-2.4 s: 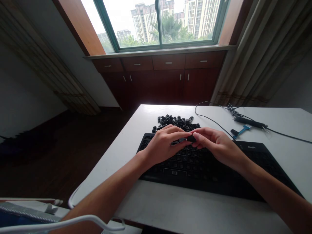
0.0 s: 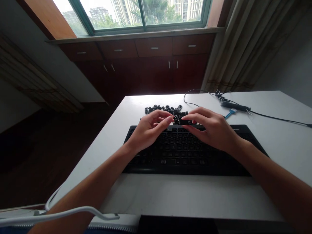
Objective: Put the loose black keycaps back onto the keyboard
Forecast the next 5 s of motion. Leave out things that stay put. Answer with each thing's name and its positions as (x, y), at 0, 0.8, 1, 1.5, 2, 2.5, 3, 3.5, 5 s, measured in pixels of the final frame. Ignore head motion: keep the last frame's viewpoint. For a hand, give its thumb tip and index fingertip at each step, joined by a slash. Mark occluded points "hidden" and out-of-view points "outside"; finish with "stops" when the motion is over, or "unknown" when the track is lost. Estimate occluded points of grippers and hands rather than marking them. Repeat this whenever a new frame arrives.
black keycap: (185, 122) (190, 124) (190, 123) (193, 120) (197, 119) (196, 111) (202, 145) (199, 150) (210, 126)
left hand: (173, 121)/(173, 117) (162, 110)/(163, 107) (162, 109)/(164, 107) (162, 111)/(163, 108) (163, 112)/(164, 109) (164, 113)/(165, 111) (168, 115)/(168, 114) (171, 117)/(171, 116) (173, 119)/(172, 116)
right hand: (187, 128)/(182, 120) (192, 127)/(187, 123) (193, 127)/(188, 123) (197, 122)/(192, 119) (199, 122)/(195, 118) (200, 112)/(193, 114) (207, 151)/(199, 144) (204, 156)/(197, 147) (214, 132)/(207, 124)

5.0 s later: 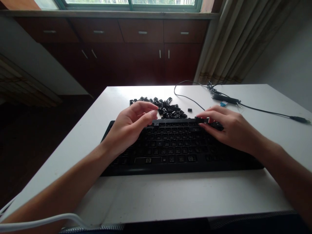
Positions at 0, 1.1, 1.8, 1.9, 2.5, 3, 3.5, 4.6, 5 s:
black keycap: (200, 120) (198, 134) stops
right hand: (204, 126)/(197, 118) (208, 139)/(201, 137) (208, 140)/(200, 134) (208, 139)/(200, 133) (208, 139)/(200, 133) (208, 140)/(200, 134) (208, 141)/(200, 134) (208, 139)/(199, 136) (209, 138)/(201, 134)

